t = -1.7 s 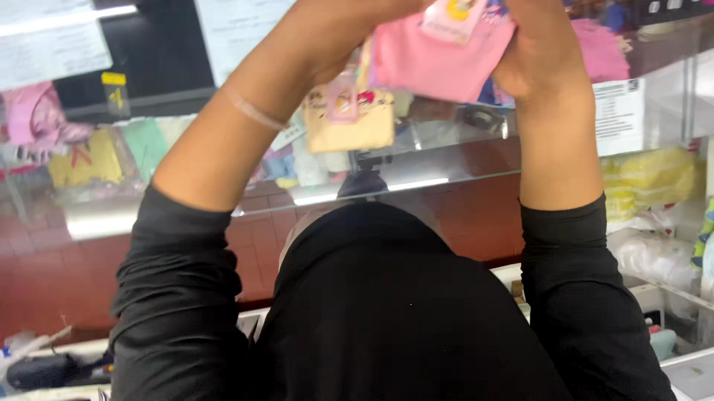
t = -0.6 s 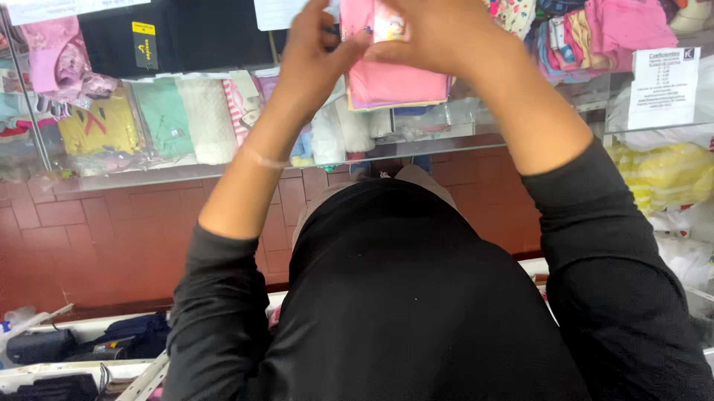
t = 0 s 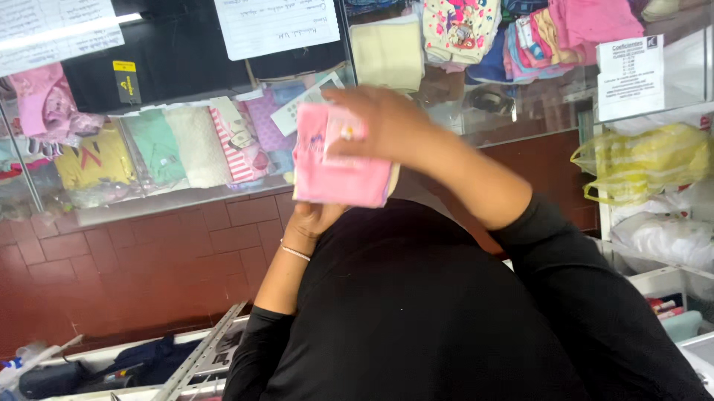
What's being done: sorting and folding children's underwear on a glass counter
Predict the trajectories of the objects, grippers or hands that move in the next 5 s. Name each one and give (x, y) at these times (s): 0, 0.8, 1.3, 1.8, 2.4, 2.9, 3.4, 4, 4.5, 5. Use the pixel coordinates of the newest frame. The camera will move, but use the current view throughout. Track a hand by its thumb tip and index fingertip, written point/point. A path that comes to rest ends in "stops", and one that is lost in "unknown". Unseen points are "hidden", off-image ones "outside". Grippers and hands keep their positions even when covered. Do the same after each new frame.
stack of pink and multicolored underwear with tag: (344, 158) (452, 249) (469, 233) (475, 220) (320, 121) (114, 102) (132, 113) stops
stack of cream, white and mint underwear: (386, 56) (386, 56) (386, 56) (386, 56) (386, 56) (386, 56) (373, 56) (414, 140) (469, 195) (475, 219)
left hand: (316, 194)/(353, 159) (445, 245)/(469, 239) (455, 229)/(471, 215) (506, 239)/(472, 178) (361, 141)/(347, 105) (106, 101)/(126, 74) (192, 275)/(200, 257) (331, 221)/(330, 211) (422, 158)/(441, 160) (458, 228)/(462, 189)
right hand: (330, 155)/(321, 92) (520, 204)/(462, 198) (524, 223)/(501, 188) (514, 228)/(517, 168) (508, 200)/(481, 181) (442, 85)/(432, 80) (392, 54)/(388, 57) (436, 136)/(427, 121) (497, 196)/(472, 165) (501, 232)/(483, 192)

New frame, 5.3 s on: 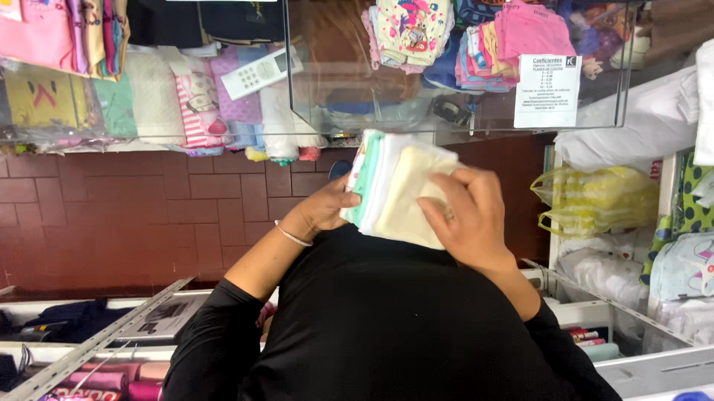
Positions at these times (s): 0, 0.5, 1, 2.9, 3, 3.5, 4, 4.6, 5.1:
stack of cream, white and mint underwear: (402, 189) (455, 38) (477, 17) hidden outside outside stops
white underwear with pink animal print: hidden hidden hidden (485, 45) (464, 50) (427, 60) (382, 74) (352, 62) outside
left hand: (369, 204)/(384, 166) (413, 67)/(440, 44) (393, 84)/(385, 18) (484, 128)/(501, 76) (474, 130)/(485, 76) (426, 106)/(419, 59) (182, 35)/outside (285, 59)/(289, 41) (196, 23)/(217, 6)
right hand: (420, 201)/(432, 174) (424, 106)/(476, 34) (453, 91)/(478, 36) unknown

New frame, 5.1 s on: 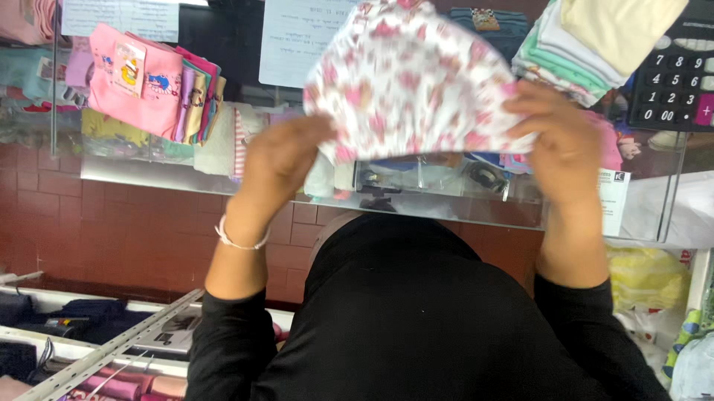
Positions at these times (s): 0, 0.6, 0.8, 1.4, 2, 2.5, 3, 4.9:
stack of cream, white and mint underwear: (594, 45) (594, 45) (594, 45) (594, 45) (594, 45) (594, 45) (594, 45) (550, 59)
white underwear with pink animal print: (413, 87) (398, 107) (402, 110) (408, 114) (407, 100) (406, 109) (419, 138) (287, 74)
left hand: (309, 139)/(333, 133) (428, 162)/(427, 127) (413, 190)/(418, 153) (341, 156)/(326, 125) (414, 157)/(414, 128) (384, 187)/(393, 173) (378, 199)/(401, 179) (329, 90)/(320, 62)
right hand: (533, 139)/(513, 138) (372, 101)/(357, 71) (374, 106)/(363, 73) (475, 142)/(486, 139) (437, 142)/(439, 127) (448, 173)/(434, 160) (430, 220)/(428, 190) (546, 74)/(581, 45)

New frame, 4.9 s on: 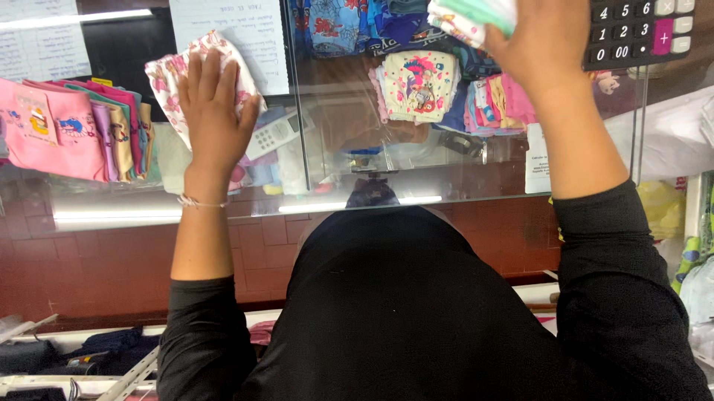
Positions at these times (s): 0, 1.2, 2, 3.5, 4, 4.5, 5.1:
stack of cream, white and mint underwear: (477, 18) outside outside stops
white underwear with purple and orange cartoon print: hidden (463, 25) (384, 125) (373, 120) (367, 113) (360, 115) (376, 129)
left hand: (255, 96)/(237, 68) (464, 86)/(446, 71) (364, 131)/(377, 94) (332, 176)/(334, 152) (385, 193)/(388, 160) (407, 194)/(406, 143) (349, 214)/(360, 165)
right hand: (483, 33)/outside outside (401, 122)/(381, 104) (377, 207)/(372, 187) (400, 119)/(402, 100) (408, 103)/(400, 94) (405, 209)/(390, 162)

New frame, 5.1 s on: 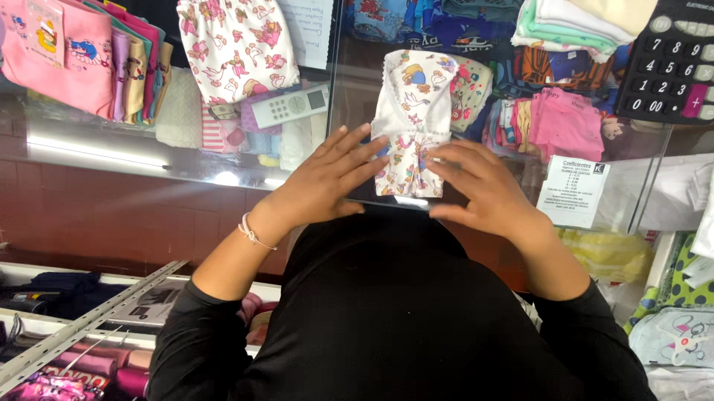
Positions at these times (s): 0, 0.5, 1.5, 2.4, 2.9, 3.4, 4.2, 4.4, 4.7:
stack of cream, white and mint underwear: (582, 25) (582, 25) (582, 25) (582, 25) (582, 25) (590, 11) (507, 53) (616, 9) (579, 8)
white underwear with purple and orange cartoon print: (413, 125) (417, 141) (425, 109) (217, 42) (232, 44) (241, 47) stops
white underwear with pink doll and dot print: hidden hidden hidden hidden hidden hidden (457, 97) (455, 97) (434, 131)
left hand: (362, 205)/(389, 158) (376, 208)/(394, 183) (399, 123)/(385, 100) (200, 64)/(176, 32) (216, 54)/(175, 20) (278, 56)/(248, 4) (444, 160)/(457, 111) (441, 168)/(449, 118) (424, 182)/(431, 136)
right hand: (424, 213)/(421, 162) (418, 207)/(409, 197) (431, 118)/(466, 103) (253, 43)/outside (276, 46)/outside (528, 21)/outside (525, 62)/(526, 46) outside (530, 53)/(559, 17)

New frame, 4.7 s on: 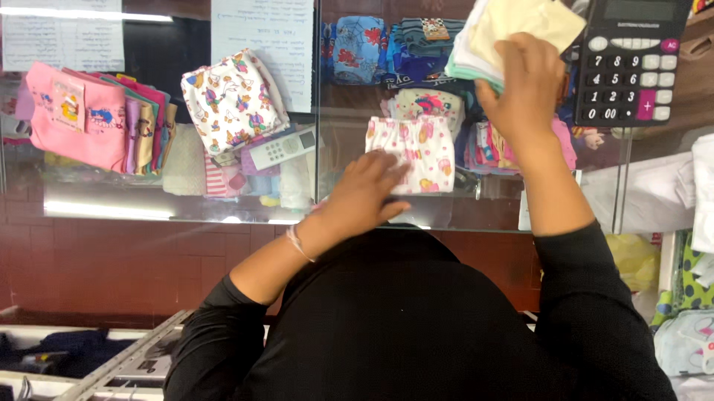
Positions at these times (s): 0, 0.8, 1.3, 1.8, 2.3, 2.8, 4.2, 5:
stack of cream, white and mint underwear: (513, 40) (489, 69) stops
white underwear with pink doll and dot print: (409, 154) (415, 178) (403, 133) (398, 137) (398, 142) (403, 136) (383, 149) (397, 156)
left hand: (407, 201)/(407, 158) (381, 205)/(379, 191) (359, 257)/(378, 234) (346, 195)/(361, 169) (322, 154)/(333, 149) (325, 153)/(336, 135) (358, 236)/(390, 185) (372, 175)/(389, 173)
right hand: (484, 79)/(501, 48) (444, 183)/(451, 172) (508, 111)/(474, 108) (388, 227)/(387, 207) (397, 225)/(390, 215) (423, 167)/(430, 156) (421, 225)/(412, 182) (421, 186)/(417, 172)

